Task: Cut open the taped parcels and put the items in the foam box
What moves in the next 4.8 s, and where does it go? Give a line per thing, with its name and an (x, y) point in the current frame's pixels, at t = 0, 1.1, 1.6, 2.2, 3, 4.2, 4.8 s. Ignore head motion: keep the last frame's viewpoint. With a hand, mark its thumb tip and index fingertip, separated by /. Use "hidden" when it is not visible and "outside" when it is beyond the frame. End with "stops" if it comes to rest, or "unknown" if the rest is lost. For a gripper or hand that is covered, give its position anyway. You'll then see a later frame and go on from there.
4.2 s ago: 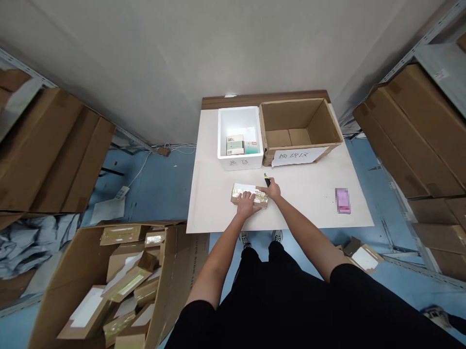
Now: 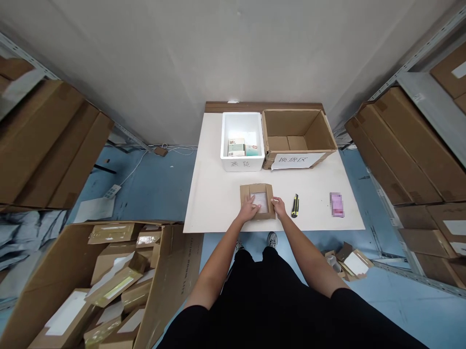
small taped cardboard parcel: (257, 202) (254, 197) (229, 201) (226, 198) (225, 198) (212, 199) (212, 199)
clear bubble wrap bag: (259, 202) (259, 202) (226, 207) (222, 204) (217, 207) (266, 195) (249, 194)
left hand: (260, 211)/(256, 214) (249, 219)/(252, 219) (225, 220)/(228, 220) (223, 219)/(225, 217) (220, 216)/(224, 217) (267, 202)/(266, 200) (242, 197)/(241, 203)
right hand: (271, 198)/(272, 198) (259, 191)/(255, 183) (229, 207)/(225, 195) (228, 211)/(226, 204) (227, 204)/(224, 201) (278, 206)/(276, 199) (268, 207)/(271, 201)

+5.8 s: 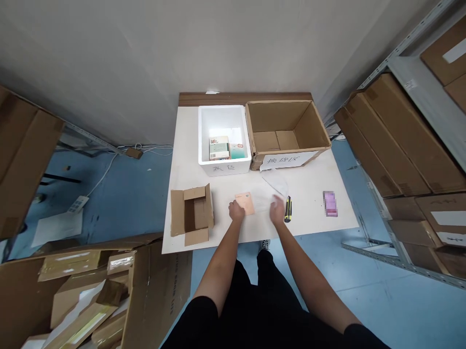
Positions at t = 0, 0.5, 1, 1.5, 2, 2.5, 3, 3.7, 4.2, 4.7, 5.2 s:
clear bubble wrap bag: (260, 194) (271, 191) (271, 191) (271, 191) (271, 191) (271, 191) (271, 191) (271, 191) (253, 197) (225, 185) (202, 214)
flat orange product box: (245, 204) (247, 203) (256, 184) (255, 176) (258, 165) (248, 166) (223, 149) stops
left hand: (243, 209)/(238, 203) (246, 206)/(243, 200) (249, 195)/(243, 183) (256, 198)/(252, 180) (274, 193)/(268, 178) (247, 183)/(242, 169) (207, 144)/(203, 135) (255, 205)/(255, 195) (252, 204)/(253, 203) (199, 219)/(200, 217) (197, 237)/(198, 231)

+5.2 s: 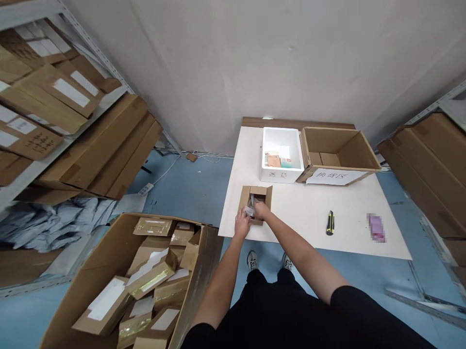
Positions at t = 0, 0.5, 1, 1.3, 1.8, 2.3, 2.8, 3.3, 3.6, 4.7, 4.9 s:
small taped cardboard parcel: (256, 205) (279, 189) (387, 223) (416, 268) (365, 280) stops
clear bubble wrap bag: (251, 208) (277, 195) (382, 226) (417, 268) hidden hidden hidden hidden hidden hidden hidden
cardboard parcel with yellowish tape: (151, 274) (151, 274) (151, 274) (151, 274) (151, 274) (151, 274) (151, 274) (151, 274) (160, 270) (173, 232) (226, 206)
left hand: (250, 224)/(252, 220) (287, 209)/(291, 209) (418, 240)/(420, 240) outside (452, 243)/(462, 239) (304, 209)/(304, 198) (166, 293)/(155, 285) (145, 284)/(134, 283) (149, 276)/(140, 278) (165, 246)/(145, 242) (214, 216)/(200, 207)
right hand: (251, 213)/(250, 207) (295, 211)/(295, 206) (429, 253)/(427, 251) outside outside (322, 207)/(320, 194) (179, 266)/(165, 259) (153, 263)/(143, 259) (167, 261)/(161, 254) (195, 233)/(189, 218) (244, 213)/(242, 198)

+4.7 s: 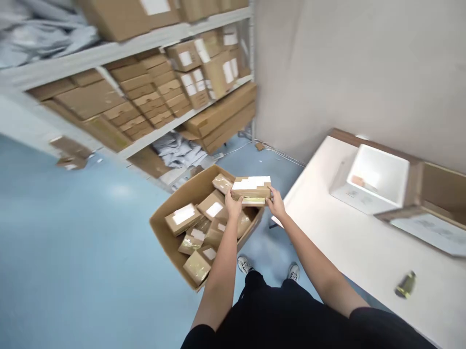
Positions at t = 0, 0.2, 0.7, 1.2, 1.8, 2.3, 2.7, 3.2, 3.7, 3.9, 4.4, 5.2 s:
black and yellow utility knife: (406, 285) (406, 285) (406, 285) (406, 285) (406, 285) (406, 277) (405, 242) (382, 236) (385, 242) (389, 253) (411, 281) (394, 247)
cardboard parcel with yellowish tape: (251, 190) (301, 194) (359, 233) (355, 229) (372, 239) (374, 242) (377, 243) (376, 244) (377, 243) (378, 243) (381, 246) (363, 234)
left hand: (242, 197)/(232, 186) (287, 196)/(279, 183) (357, 225)/(357, 210) (350, 234)/(351, 217) (365, 238)/(369, 223) (368, 243)/(370, 226) (371, 248)/(372, 229) (374, 249)/(375, 230) (374, 248)/(374, 229) (375, 249)/(373, 229) (376, 249)/(373, 230) (373, 257)/(378, 250)
right hand: (269, 200)/(269, 186) (317, 208)/(321, 194) (370, 246)/(374, 242) (361, 247)/(365, 245) (418, 272)/(424, 263) (401, 274)/(403, 273) (400, 246)/(400, 237) (383, 240)/(381, 230) (378, 251)/(380, 238) (383, 261)/(380, 248) (403, 281)/(404, 271) (377, 248)/(390, 242)

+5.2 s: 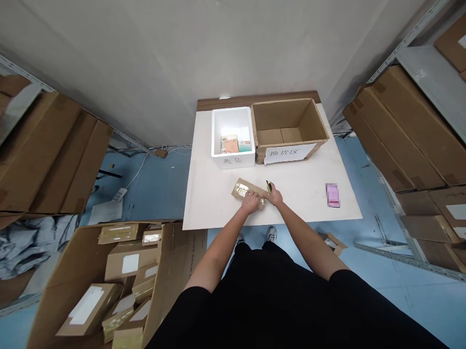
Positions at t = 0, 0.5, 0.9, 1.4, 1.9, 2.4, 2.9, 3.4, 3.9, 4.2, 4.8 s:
black and yellow utility knife: (269, 188) (272, 201) (271, 202) (271, 199) (271, 199) (275, 203) (271, 199) (271, 199) (268, 207) (270, 207) (273, 208)
left hand: (260, 207)/(262, 198) (258, 212)/(260, 200) (257, 212)/(260, 200) (258, 212)/(260, 199) (257, 212)/(260, 202) (257, 213)/(262, 199) (261, 211)/(263, 197) (259, 206)/(261, 196) (258, 200)/(257, 189) stops
right hand: (262, 196)/(270, 183) (270, 202)/(271, 204) (268, 202)/(274, 207) (267, 200)/(273, 203) (268, 201)/(273, 203) (272, 203)/(279, 206) (262, 196)/(268, 200) (263, 195)/(268, 200) (270, 208)/(268, 204) (269, 211)/(270, 205) (269, 210)/(275, 208)

